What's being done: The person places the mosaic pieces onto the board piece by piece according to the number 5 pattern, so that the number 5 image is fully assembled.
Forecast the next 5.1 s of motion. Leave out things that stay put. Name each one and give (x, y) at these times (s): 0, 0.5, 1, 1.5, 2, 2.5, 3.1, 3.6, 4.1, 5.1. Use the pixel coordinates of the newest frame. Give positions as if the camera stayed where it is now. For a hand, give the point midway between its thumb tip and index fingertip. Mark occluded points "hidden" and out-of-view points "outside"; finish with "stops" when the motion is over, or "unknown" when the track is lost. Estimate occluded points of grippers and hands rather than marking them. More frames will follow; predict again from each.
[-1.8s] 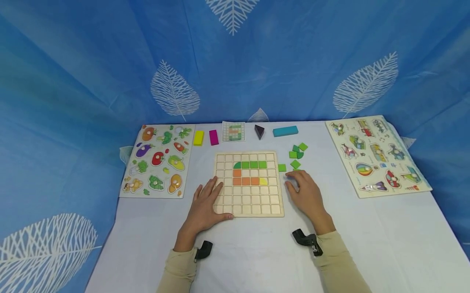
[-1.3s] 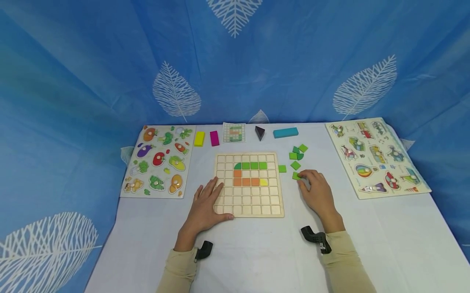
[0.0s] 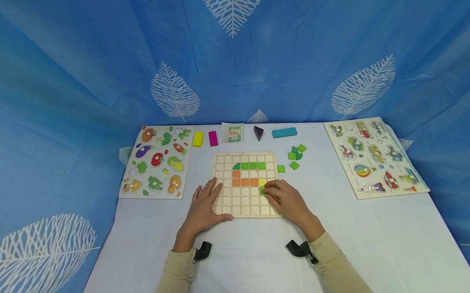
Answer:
light green square tile: (295, 165) (295, 165) (294, 165) (295, 172) (273, 190) (263, 199) stops
dark green quarter-circle tile: (299, 155) (299, 155) (299, 155) (299, 155) (299, 155) (299, 155) (299, 155) (299, 155) (299, 163) (276, 199)
right hand: (265, 195) (266, 197) (295, 174) (300, 176) (277, 194) (267, 206) (268, 206) (300, 167) (302, 167) (276, 201)

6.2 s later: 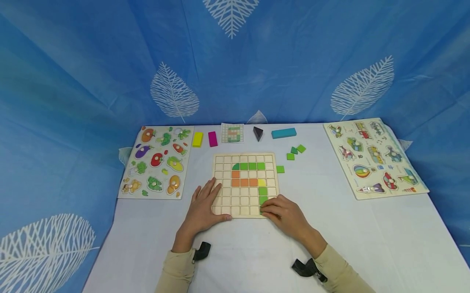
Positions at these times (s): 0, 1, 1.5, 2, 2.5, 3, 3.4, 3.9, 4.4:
light green square tile: (281, 169) (281, 169) (281, 173) (257, 204) (254, 209) stops
right hand: (263, 214) (283, 169) (282, 175) (260, 208) (256, 215) (255, 215) (255, 217) (278, 190) (295, 166)

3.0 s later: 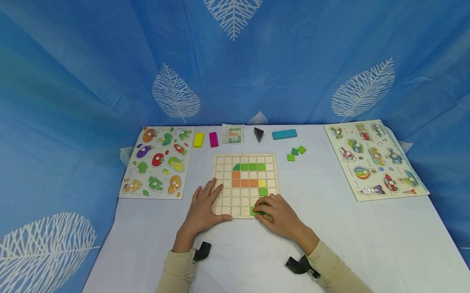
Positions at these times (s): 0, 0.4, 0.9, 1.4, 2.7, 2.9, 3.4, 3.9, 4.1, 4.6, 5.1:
light green square tile: (291, 158) (291, 158) (291, 158) (291, 158) (267, 188) (253, 204) (246, 211) stops
right hand: (256, 216) (256, 217) (279, 191) (295, 167) (270, 191) (255, 206) (245, 216) (245, 216) (245, 216) (263, 198) (293, 160)

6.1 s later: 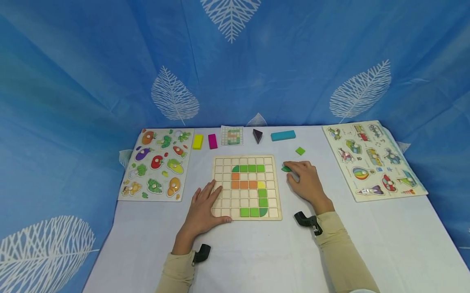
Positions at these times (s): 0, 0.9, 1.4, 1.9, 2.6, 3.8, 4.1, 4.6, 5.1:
dark green quarter-circle tile: (286, 168) (277, 180) (235, 213) stops
light green square tile: (300, 151) (300, 151) (300, 151) (300, 151) (300, 151) (300, 150) (300, 151) (294, 159) hidden
right hand: (289, 169) (278, 181) (235, 215) (234, 216) (237, 216) (305, 150) (306, 151) (298, 160) unknown

